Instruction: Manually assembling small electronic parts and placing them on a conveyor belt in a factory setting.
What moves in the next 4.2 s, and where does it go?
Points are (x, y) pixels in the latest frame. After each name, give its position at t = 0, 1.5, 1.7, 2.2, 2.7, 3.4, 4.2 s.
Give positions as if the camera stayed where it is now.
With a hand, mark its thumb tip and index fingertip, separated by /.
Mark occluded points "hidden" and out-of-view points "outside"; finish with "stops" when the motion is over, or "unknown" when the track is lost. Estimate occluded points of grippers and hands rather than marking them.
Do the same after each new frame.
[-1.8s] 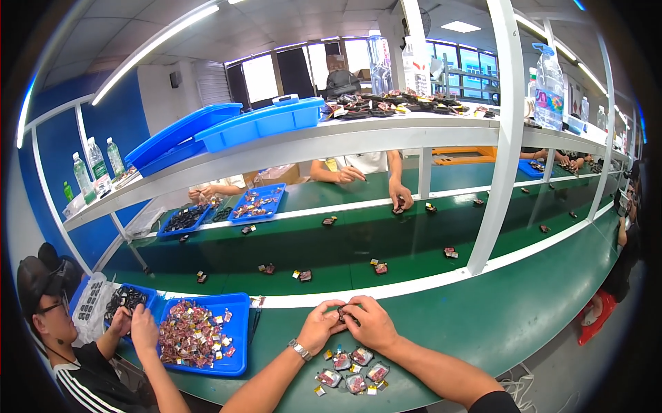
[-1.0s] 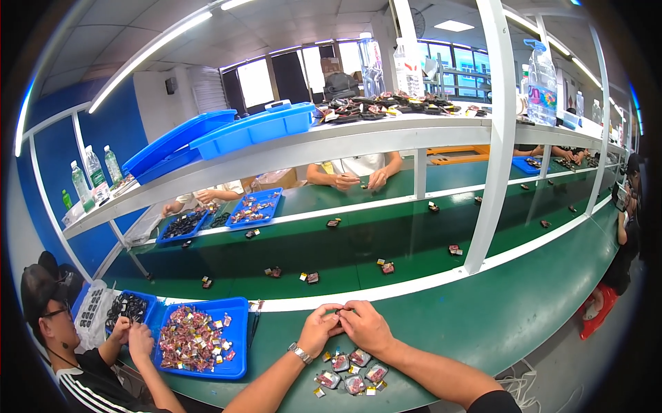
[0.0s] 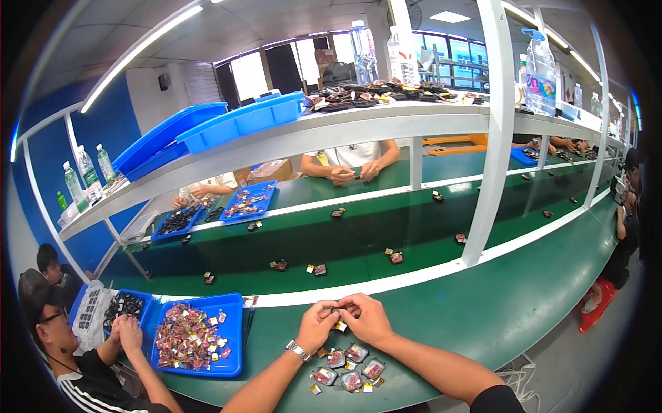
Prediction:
small black casing with red circuit board and battery: (338, 314) (370, 291) stops
small black casing with red circuit board and battery: (395, 256) (332, 319) (334, 315) (332, 314) (331, 314) (323, 318) (318, 319)
right hand: (342, 312)/(343, 303) (347, 317)/(339, 306) (347, 318)/(341, 311) (343, 316)/(344, 313) (339, 317)/(339, 312) (335, 318)/(331, 311) (331, 314)/(332, 307)

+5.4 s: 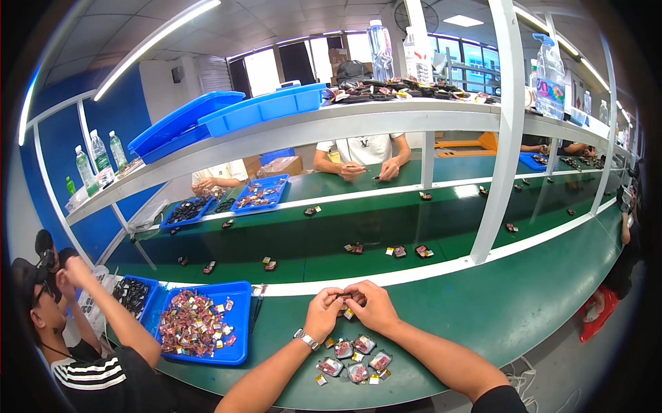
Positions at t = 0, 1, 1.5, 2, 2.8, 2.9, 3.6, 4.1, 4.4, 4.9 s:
small black casing with red circuit board and battery: (348, 300) (413, 259) stops
small black casing with red circuit board and battery: (398, 252) (406, 251) (353, 305) (350, 304) (364, 301) stops
left hand: (342, 299)/(343, 293) (338, 297)/(340, 290) (339, 293)/(350, 292) (346, 300)/(352, 291) (353, 304)/(359, 291) (356, 303)/(359, 291) (353, 300)/(355, 290) stops
right hand: (349, 301)/(348, 291) (402, 255)/(420, 246) (365, 308)/(359, 287) (364, 308)/(357, 299) (365, 310)/(364, 306) (366, 309)/(365, 305) (360, 305)/(358, 299) stops

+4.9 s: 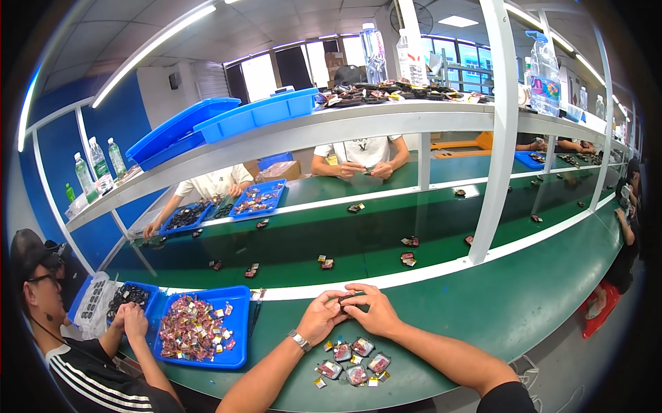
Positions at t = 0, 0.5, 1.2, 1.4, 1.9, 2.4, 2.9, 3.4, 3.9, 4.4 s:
small black casing with red circuit board and battery: (408, 259) (408, 259) (408, 259) (408, 259) (408, 259) (408, 259) (408, 259) (408, 259) (428, 240) (440, 228)
small black casing with red circuit board and battery: (342, 304) (345, 302) (342, 303) (343, 303) (345, 306) (365, 304) (339, 255) (358, 257) stops
small black casing with red circuit board and battery: (411, 242) (411, 242) (411, 242) (411, 242) (411, 242) (411, 242) (439, 232) (413, 258) (405, 302) (405, 302)
left hand: (339, 304)/(342, 295) (340, 304)/(342, 294) (340, 303)/(341, 293) (338, 304)/(341, 293) (341, 303)/(343, 296) (341, 302)/(341, 296) (319, 259)/(319, 255) (317, 272)/(319, 267) (328, 298)/(333, 295) (328, 301)/(332, 299)
right hand: (348, 309)/(343, 302) (347, 312)/(341, 304) (349, 306)/(349, 300) (349, 307)/(350, 302) (349, 306)/(348, 299) (363, 290)/(363, 281) (432, 236)/(449, 232) (406, 268)/(410, 254) (436, 265)/(438, 245) (436, 242)/(442, 223)

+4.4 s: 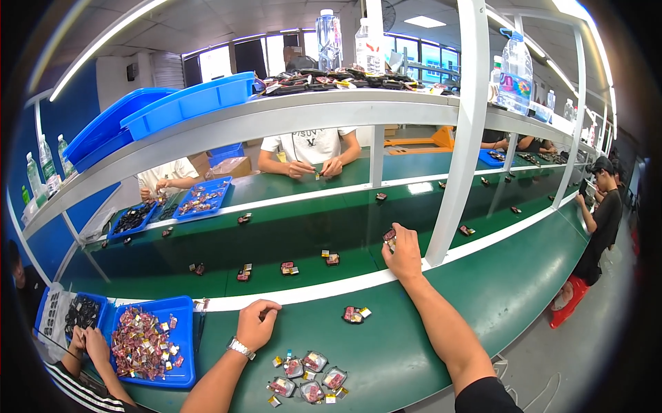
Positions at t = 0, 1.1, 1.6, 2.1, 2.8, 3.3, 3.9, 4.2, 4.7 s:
small black casing with red circuit board and battery: (391, 239) (389, 274) (389, 274) (389, 274) (389, 274) (389, 274) (389, 274) hidden hidden
small black casing with red circuit board and battery: (331, 258) (309, 282) (251, 342) (263, 332) (264, 330) (271, 333) (274, 330) (274, 329) (281, 327)
left hand: (274, 312)/(278, 309) (274, 300)/(279, 297) (285, 309)/(293, 296) (291, 313)/(295, 299) (293, 316)/(295, 300) (292, 320)/(298, 305) (288, 313)/(291, 302) stops
right hand: (389, 245)/(395, 225) (330, 275)/(336, 253) (298, 319)/(289, 296) (300, 312)/(298, 301) (304, 316)/(302, 312) (302, 323)/(299, 318) (297, 317)/(293, 312) (294, 318)/(289, 312) (292, 318)/(288, 311)

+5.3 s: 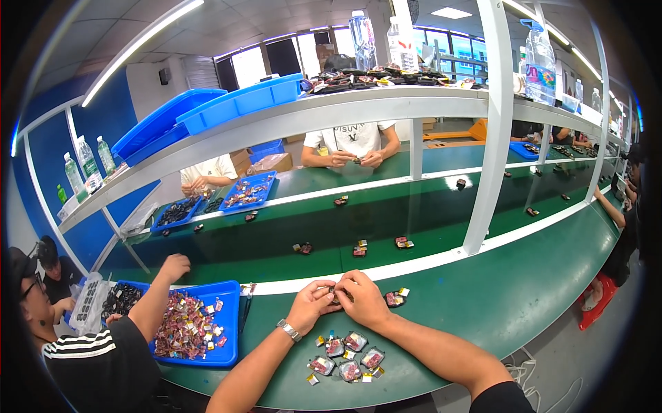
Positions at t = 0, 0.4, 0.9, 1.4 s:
small black casing with red circuit board and battery: (335, 294) (334, 295) (337, 299) (349, 263)
left hand: (331, 294)/(334, 285) (331, 293)/(334, 284) (331, 291)/(335, 289) (323, 285)/(323, 276)
right hand: (340, 292)/(341, 288) (339, 297)/(339, 290) (338, 298)/(339, 290) (350, 256)/(353, 252)

